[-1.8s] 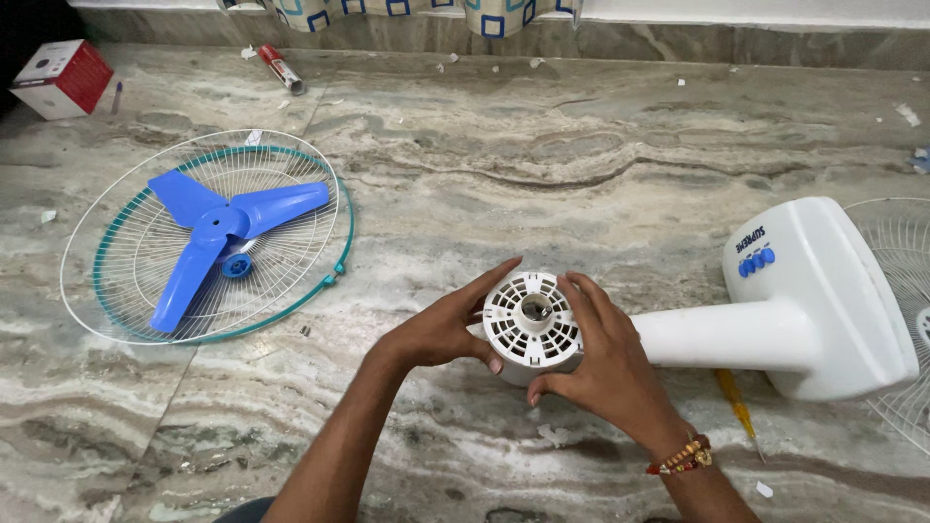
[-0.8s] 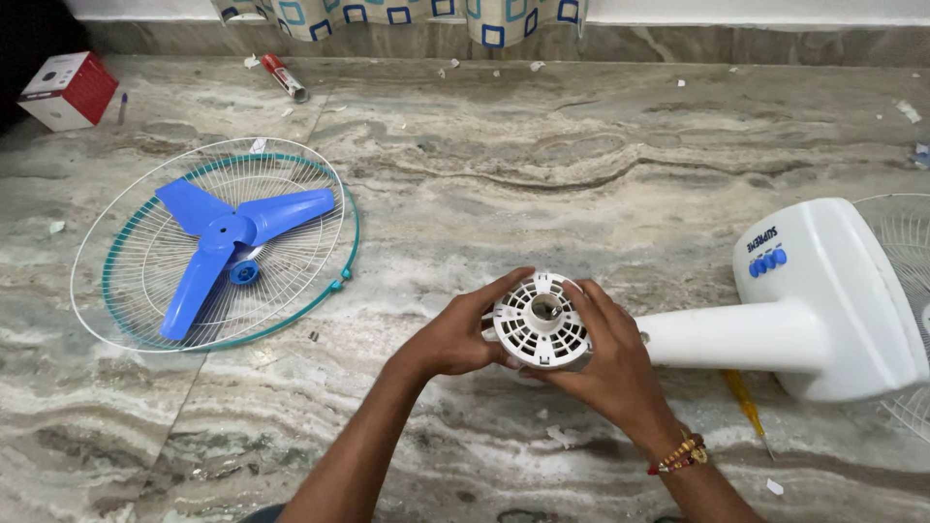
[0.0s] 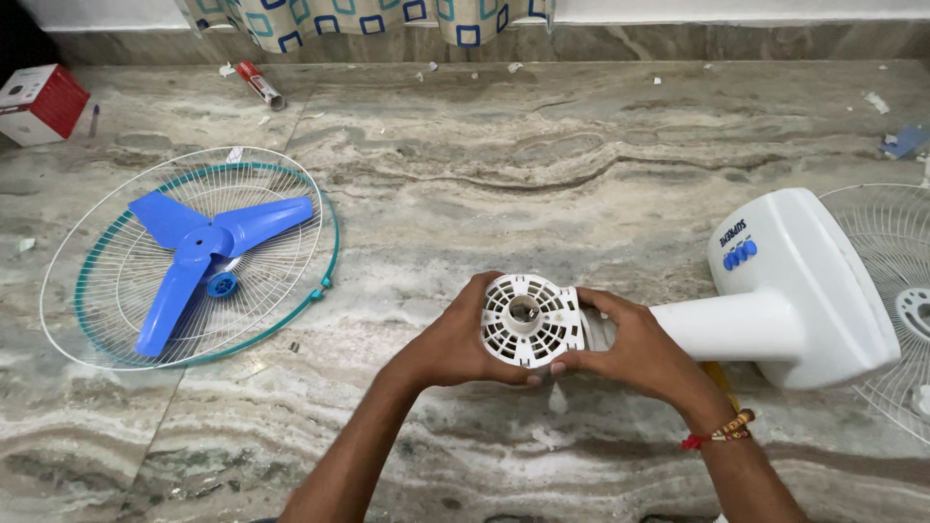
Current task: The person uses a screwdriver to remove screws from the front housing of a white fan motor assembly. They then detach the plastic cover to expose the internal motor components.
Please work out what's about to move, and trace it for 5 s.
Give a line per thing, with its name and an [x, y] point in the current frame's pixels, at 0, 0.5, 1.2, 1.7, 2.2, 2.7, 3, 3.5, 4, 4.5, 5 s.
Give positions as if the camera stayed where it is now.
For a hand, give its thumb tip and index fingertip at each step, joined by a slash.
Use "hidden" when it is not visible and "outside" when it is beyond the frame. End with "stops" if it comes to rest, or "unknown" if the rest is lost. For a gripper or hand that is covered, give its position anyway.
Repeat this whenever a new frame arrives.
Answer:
right hand: [557, 369]/[577, 295] [562, 369]/[572, 274] [565, 374]/[569, 279] [562, 361]/[572, 280] [566, 367]/[562, 275] [556, 365]/[565, 286] [556, 363]/[567, 280] [560, 372]/[563, 283] [558, 362]/[566, 279] [659, 309]/[663, 319] [711, 399]/[720, 389]

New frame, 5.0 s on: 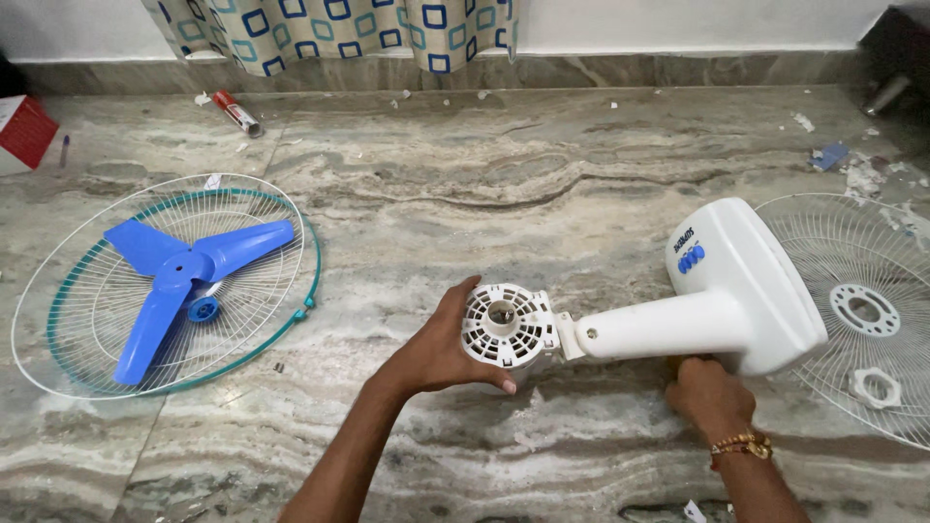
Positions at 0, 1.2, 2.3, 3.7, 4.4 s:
yellow screwdriver: [674, 368] [543, 225] [549, 243] [547, 250] [558, 271]
left hand: [513, 393]/[475, 275] [510, 392]/[482, 280] [518, 379]/[485, 282] stops
right hand: [678, 390]/[686, 381] [567, 260]/[576, 241] [549, 266]/[556, 256] [543, 278]/[554, 256] [556, 290]/[569, 277]

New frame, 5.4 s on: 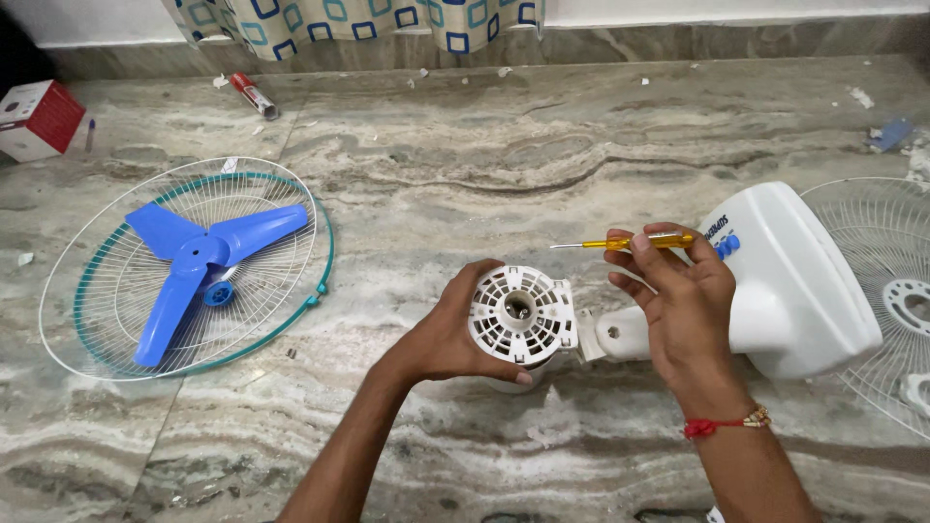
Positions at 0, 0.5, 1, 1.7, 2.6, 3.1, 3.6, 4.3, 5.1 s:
white slotted plastic motor cover: [520, 314] [521, 302] [517, 279] [521, 287] [529, 287] [551, 301] [546, 310] [451, 227] [270, 250]
white table fan body with motor: [737, 320] [686, 332] stops
yellow screwdriver: [628, 243] [650, 270] [737, 341] [671, 420] [695, 440] stops
left hand: [526, 384]/[496, 262] [528, 373]/[496, 246] [528, 338]/[484, 230] [526, 347]/[478, 239] [539, 355]/[468, 218] [550, 377]/[503, 235] [500, 284]/[509, 270] [408, 245]/[419, 237] [228, 279]/[241, 270]
right hand: [641, 241]/[648, 231] [661, 273]/[669, 260] [744, 336]/[757, 316] [681, 395]/[695, 417] [637, 302]/[645, 277] [630, 292]/[603, 273] [599, 307]/[595, 276] [602, 311]/[595, 286] [565, 327]/[560, 308]

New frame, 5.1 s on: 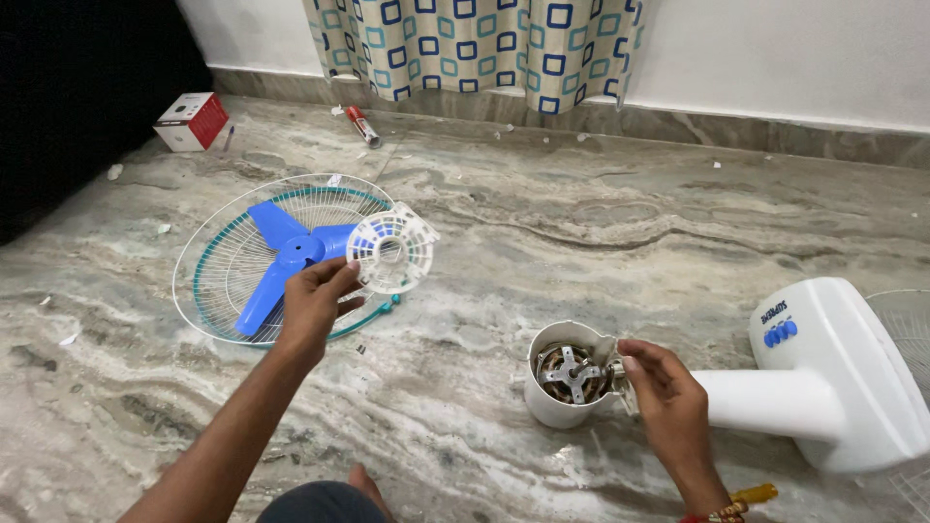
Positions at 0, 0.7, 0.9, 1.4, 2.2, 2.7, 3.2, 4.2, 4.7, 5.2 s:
white slotted plastic motor cover: [391, 250] [337, 265] [346, 273] [351, 274] [363, 277] stops
left hand: [353, 267]/[360, 263] [316, 283]/[312, 285] [325, 287]/[323, 293] [342, 295]/[327, 282] [502, 275]/[484, 246] [547, 299]/[532, 266] [571, 435]/[563, 313] [582, 402]/[588, 307] [580, 412]/[565, 293] [572, 410]/[571, 316]
right hand: [630, 364]/[626, 346] [619, 362]/[618, 344] [619, 360]/[618, 342] [619, 361]/[618, 344] [623, 360]/[619, 341] [641, 363]/[641, 341] [674, 424]/[706, 347] [679, 418]/[694, 351] [675, 418]/[694, 358] [690, 423]/[681, 360]

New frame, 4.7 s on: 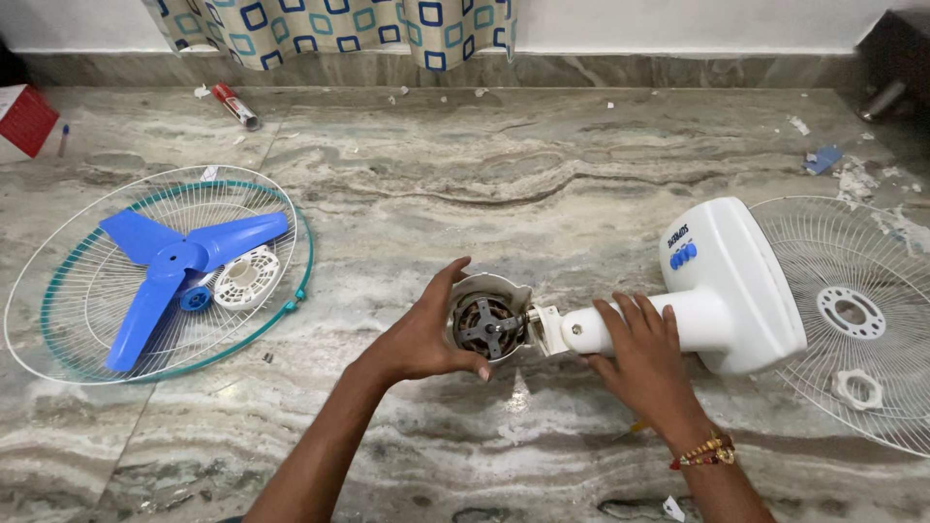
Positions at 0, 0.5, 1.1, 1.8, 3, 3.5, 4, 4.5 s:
yellow screwdriver: [638, 427] [638, 427] [638, 427] [666, 418] [647, 404] [604, 399] [578, 410] [585, 408]
left hand: [494, 380]/[465, 258] [489, 377]/[476, 281] [494, 377]/[478, 277] [496, 384]/[484, 282] [486, 396]/[480, 280] stops
right hand: [589, 361]/[599, 300] [603, 362]/[588, 304] [591, 359]/[587, 291] [680, 388]/[713, 390] [644, 410]/[654, 391] [601, 390]/[600, 368] [611, 409]/[599, 390] [649, 363]/[643, 344]

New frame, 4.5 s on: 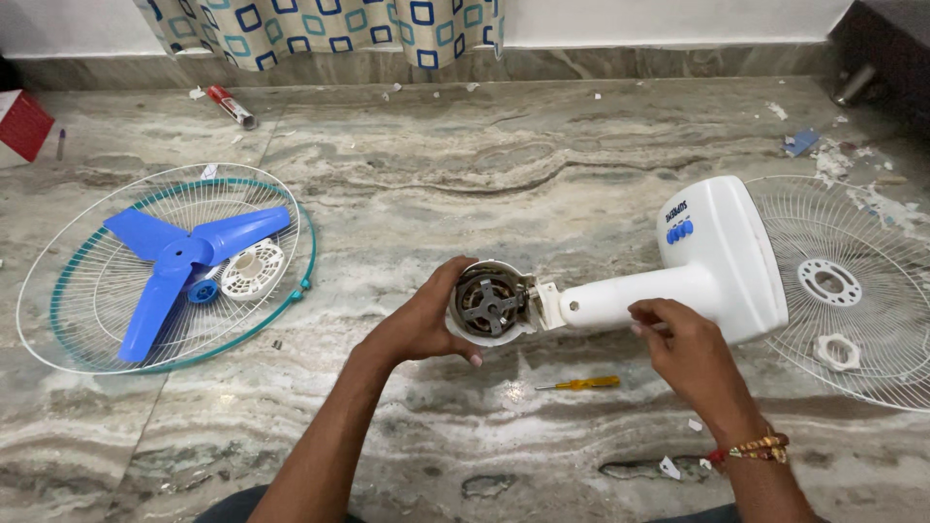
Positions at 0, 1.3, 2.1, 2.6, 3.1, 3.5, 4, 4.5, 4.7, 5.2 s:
white table fan body with motor: [641, 296] [642, 309] [639, 304] [628, 296] [629, 298] [628, 302] [635, 299] [633, 283] [627, 281] [622, 284]
left hand: [482, 366]/[475, 259] [462, 268]/[489, 297] [468, 279]/[467, 297] [479, 283]/[454, 290] [482, 295]/[453, 284] [480, 302]/[445, 305] [478, 293]/[446, 319] [470, 288]/[446, 319] [440, 263]/[420, 290] [395, 242]/[405, 259]
right hand: [638, 332]/[632, 316] [591, 345]/[584, 290] [646, 337]/[647, 272] [629, 325]/[632, 267] [628, 325]/[632, 277] [575, 340]/[587, 279] [564, 332]/[565, 288] [567, 319]/[564, 276] [567, 307]/[565, 272] [628, 301]/[636, 301]

